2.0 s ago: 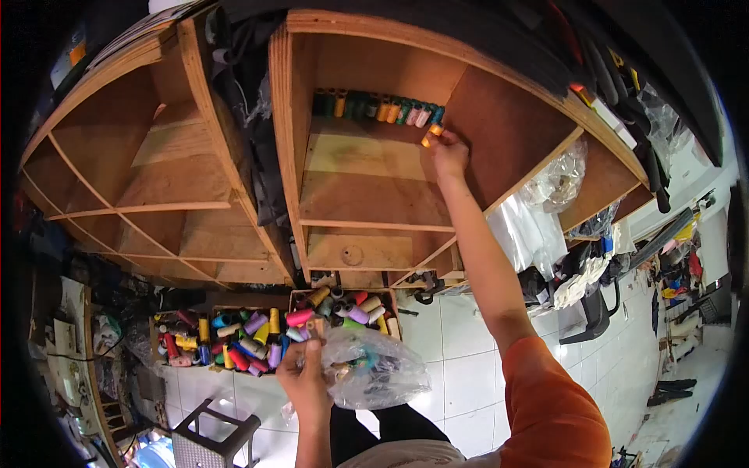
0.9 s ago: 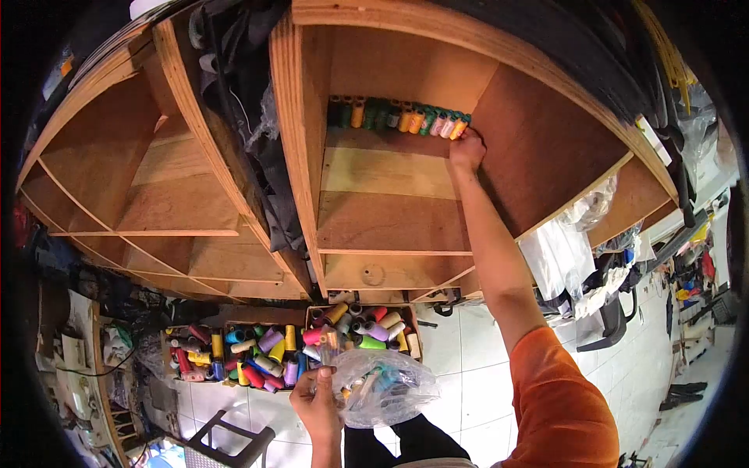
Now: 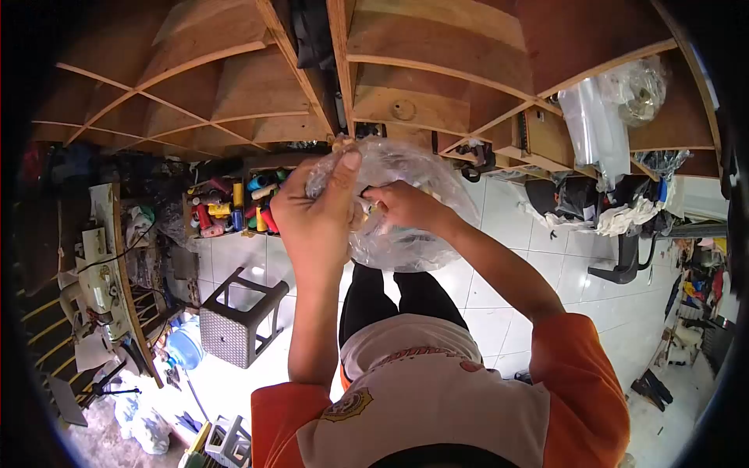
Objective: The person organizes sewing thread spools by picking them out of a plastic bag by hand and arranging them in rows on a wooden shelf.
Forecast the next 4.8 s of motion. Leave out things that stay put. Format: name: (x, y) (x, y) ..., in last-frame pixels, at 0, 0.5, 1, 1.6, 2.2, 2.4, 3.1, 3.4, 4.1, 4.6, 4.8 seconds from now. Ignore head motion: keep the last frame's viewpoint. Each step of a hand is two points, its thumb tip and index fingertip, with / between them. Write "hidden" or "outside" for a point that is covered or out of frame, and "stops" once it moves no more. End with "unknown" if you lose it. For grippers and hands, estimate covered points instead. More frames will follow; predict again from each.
clear plastic bag of spools: (404, 211) (405, 231) (396, 217) (377, 200) (362, 186) (363, 182) (389, 205) (429, 255) (422, 314) (375, 313) (366, 316)
yellow thread spool: hidden (369, 199) (463, 166) outside outside outside outside stops
peach thread spool: (343, 145) hidden hidden (313, 154) (308, 143) (309, 137) (314, 155) (346, 180) hidden hidden hidden
left hand: (351, 159)/(350, 168) (341, 176)/(341, 180) (318, 167)/(320, 171) (309, 168)/(314, 176) (306, 166)/(311, 175) (307, 164)/(312, 173) (334, 169)/(339, 174) (366, 202)/(369, 203) (372, 254)/(376, 254) (316, 259)/(315, 254) (294, 260)/(294, 250)
right hand: (379, 203)/(363, 192) (376, 206)/(370, 192) (495, 175)/(480, 147) outside outside outside (406, 213)/(382, 201) (386, 224)/(386, 197) (363, 254)/(363, 244) (337, 266)/(332, 254) (332, 278)/(322, 265)

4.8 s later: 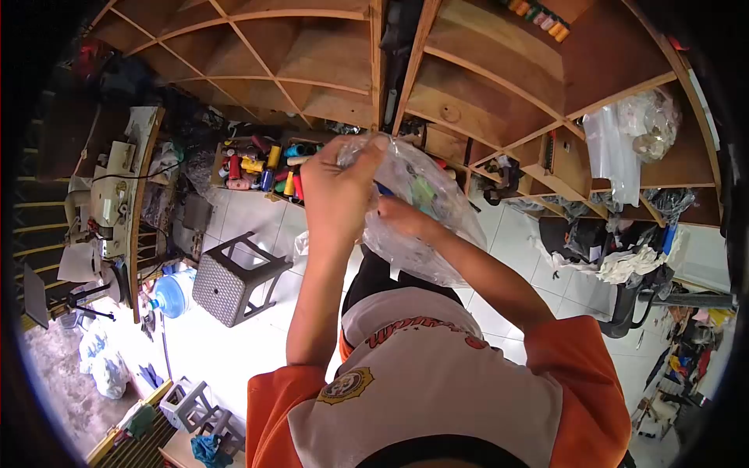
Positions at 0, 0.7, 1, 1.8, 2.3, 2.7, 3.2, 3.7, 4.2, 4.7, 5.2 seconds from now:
clear plastic bag of spools: (421, 211) (453, 216) (448, 193) (444, 152) (435, 156) (442, 151) (465, 164) (476, 188) (453, 179) (444, 168) (453, 169)
cream thread spool: hidden (471, 147) (500, 51) outside stops
white thread spool: hidden (422, 129) (415, 117) (421, 113) (411, 116) (416, 105) (459, 96) (501, 10) outside stops
peach thread spool: hidden hidden hidden (426, 101) (411, 108) (413, 98) (428, 113) (443, 128) (428, 123) (420, 114) (428, 114)
left hand: (382, 141)/(378, 141) (422, 131)/(416, 133) (409, 114)/(410, 127) (411, 111)/(414, 121) (402, 117)/(403, 130) (406, 109)/(408, 115) (453, 108)/(441, 106) (451, 147)/(449, 146) (431, 143)/(427, 148) (417, 137)/(415, 137) (425, 131)/(426, 130)
right hand: (366, 223)/(357, 212) (448, 173)/(460, 150) (501, 54)/(499, 45) outside outside (481, 8)/(479, 11) (458, 121)/(458, 110) (495, 16)/(500, 16) outside outside (475, 10)/(478, 8)

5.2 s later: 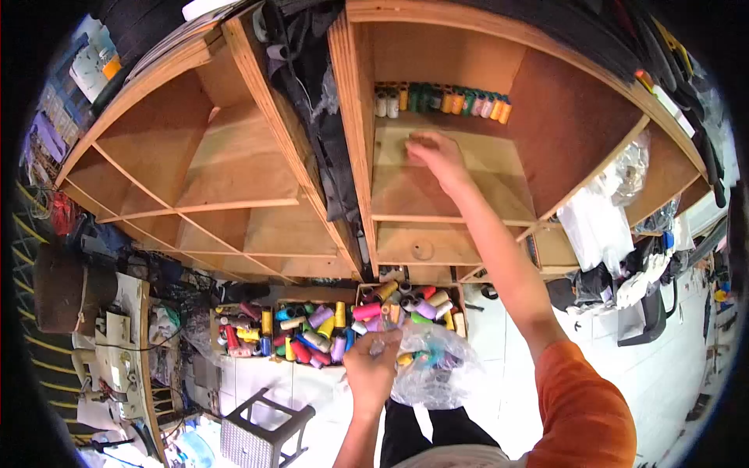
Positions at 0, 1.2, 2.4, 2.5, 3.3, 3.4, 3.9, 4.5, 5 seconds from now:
clear plastic bag of spools: (433, 366) (468, 393) (452, 385) (459, 385) (435, 350) (431, 347) (406, 342) (406, 338) (416, 334)
yellow thread spool: hidden hidden (451, 371) (469, 369) (441, 171) (430, 138) (405, 104) stops
green thread spool: hidden hidden (437, 380) (452, 377) (390, 293) (383, 293) (354, 294) (355, 291) (379, 280)
peach thread spool: (393, 315) (424, 349) hidden hidden hidden hidden hidden hidden hidden
left hand: (395, 337)/(396, 332) (447, 370)/(445, 362) (406, 347)/(409, 327) (410, 350)/(417, 333) (392, 314)/(385, 307) (387, 315)/(382, 310) (361, 316)/(358, 313) (360, 313)/(357, 310) (384, 307)/(375, 301)
right hand: (409, 146)/(411, 139) (429, 361)/(423, 345) (441, 390)/(442, 363) (453, 381)/(451, 357) (437, 166)/(442, 157) (422, 135)/(430, 128) (397, 110)/(410, 99) (402, 105)/(411, 102) (411, 273)/(406, 258)

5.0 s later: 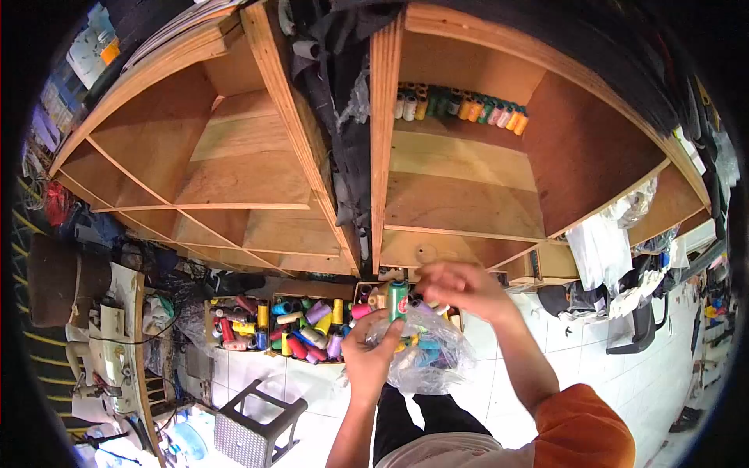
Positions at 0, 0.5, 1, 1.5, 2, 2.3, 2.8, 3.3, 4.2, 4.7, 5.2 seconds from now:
clear plastic bag of spools: (428, 351) (442, 349) (432, 357) (425, 354) (436, 369) (466, 410) (470, 456) (462, 465) (433, 408) (410, 373) (402, 365)
green thread spool: (398, 301) (464, 172) (442, 115) (433, 111) stops
green thread spool: hidden hidden hidden hidden hidden hidden hidden hidden (501, 211) (456, 108) (446, 112)
blue thread spool: hidden hidden hidden hidden hidden hidden hidden hidden (532, 235) (469, 110) (461, 114)
peach thread spool: hidden (405, 290) (392, 306) (378, 304) (391, 318) hidden hidden hidden (381, 361) (366, 326) (354, 321)
left hand: (399, 324)/(389, 317) (415, 316)/(404, 307) (402, 326)/(398, 325) (391, 326)/(388, 325) (399, 334)/(396, 332) (428, 376)/(420, 380) (441, 442)/(429, 442) (433, 454)/(421, 458) (371, 378)/(369, 382) (362, 346)/(363, 352) (351, 343)/(352, 349)
right hand: (429, 293)/(422, 276) (464, 181)/(464, 177) (432, 115)/(441, 116) (433, 122)/(439, 117) (496, 354)/(476, 359) (411, 358)/(405, 341) (389, 367)/(385, 350) (353, 385)/(346, 363) (518, 221)/(514, 220) (448, 115)/(455, 107) (449, 112)/(459, 109)

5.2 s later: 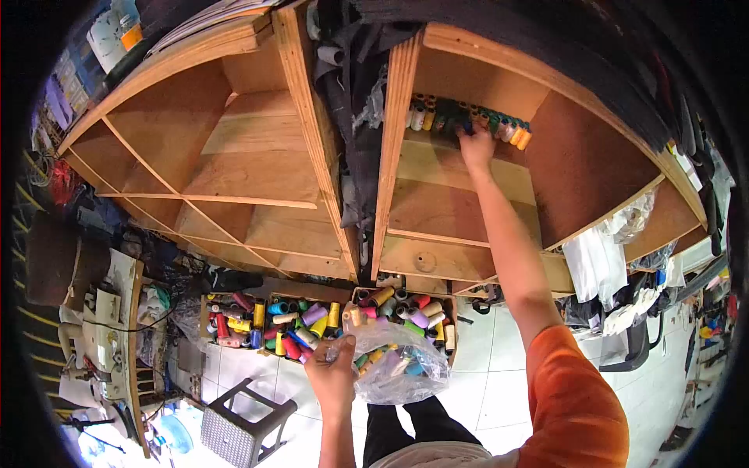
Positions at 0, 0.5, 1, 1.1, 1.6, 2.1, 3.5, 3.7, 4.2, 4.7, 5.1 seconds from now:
clear plastic bag of spools: (398, 364) (404, 367) (405, 367) (403, 368) (402, 374) (434, 413) (453, 441) (462, 445) (456, 447) (458, 447) (454, 464)
dark green thread spool: hidden hidden hidden hidden hidden hidden (470, 412) (483, 401) (439, 419) (482, 423) (498, 415)
yellow thread spool: hidden hidden hidden hidden hidden hidden (443, 426) (452, 421) (424, 424) (458, 427) (473, 425)
peach thread spool: (353, 318) (369, 316) (365, 323) (362, 321) (359, 327) hidden hidden hidden hidden hidden hidden
left hand: (349, 339)/(350, 346) (358, 341)/(357, 348) (359, 343)/(357, 348) (355, 344)/(355, 349) (353, 346)/(354, 352) (389, 384)/(385, 392) (419, 404)/(420, 387) (427, 408)/(438, 395) (413, 414)/(426, 404) (427, 417)/(432, 404) (467, 431)/(462, 400)
right hand: (455, 124)/(466, 122) (456, 127)/(468, 126) (462, 136)/(464, 129) (460, 135)/(463, 129) (467, 175)/(465, 171) (388, 361)/(380, 345) (464, 429)/(461, 415) (473, 419)/(469, 406) (436, 439)/(425, 416) (461, 441)/(452, 423) (479, 438)/(462, 416)

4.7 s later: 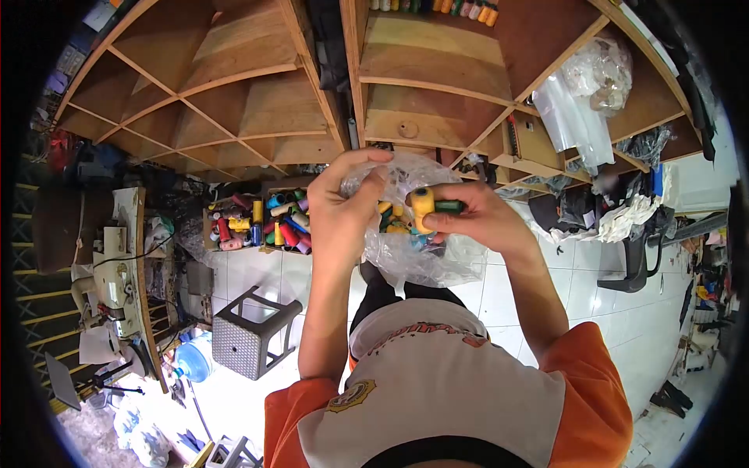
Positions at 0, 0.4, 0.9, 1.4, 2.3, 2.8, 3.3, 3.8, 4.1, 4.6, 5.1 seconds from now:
clear plastic bag of spools: (421, 225) (419, 244) (413, 208) (396, 185) (398, 170) (418, 170) (421, 178) (403, 182) (395, 178) (398, 181) (407, 180)
dark green thread spool: (447, 206) (453, 172) (473, 43) (446, 9) (435, 6) (435, 6) (435, 6) (435, 6) (435, 6) (435, 6) hidden
yellow thread spool: (423, 209) (429, 184) (401, 154) (381, 151) (378, 138) (391, 128) (455, 8) (445, 7) (446, 8) (434, 0) hidden
peach thread spool: hidden hidden hidden (363, 140) (364, 132) (366, 127) (382, 139) (368, 141) (358, 138) (361, 143) hidden
left hand: (381, 176)/(385, 164) (421, 186)/(415, 159) (395, 157)/(385, 146) (379, 162)/(372, 157) (375, 146)/(369, 145) (399, 137)/(387, 133) (395, 151)/(396, 146) (381, 155)/(379, 156) (373, 153)/(371, 153) (365, 155)/(366, 159) (373, 144)/(376, 151)
right hand: (426, 221)/(418, 212) (435, 191)/(419, 183) (471, 45)/(467, 41) (437, 14)/(449, 10) (434, 21)/(447, 18) (406, 150)/(404, 135) (453, 14)/(454, 16) (441, 12)/(448, 11) (441, 12)/(448, 10) (441, 22)/(440, 25) (383, 187)/(379, 174)

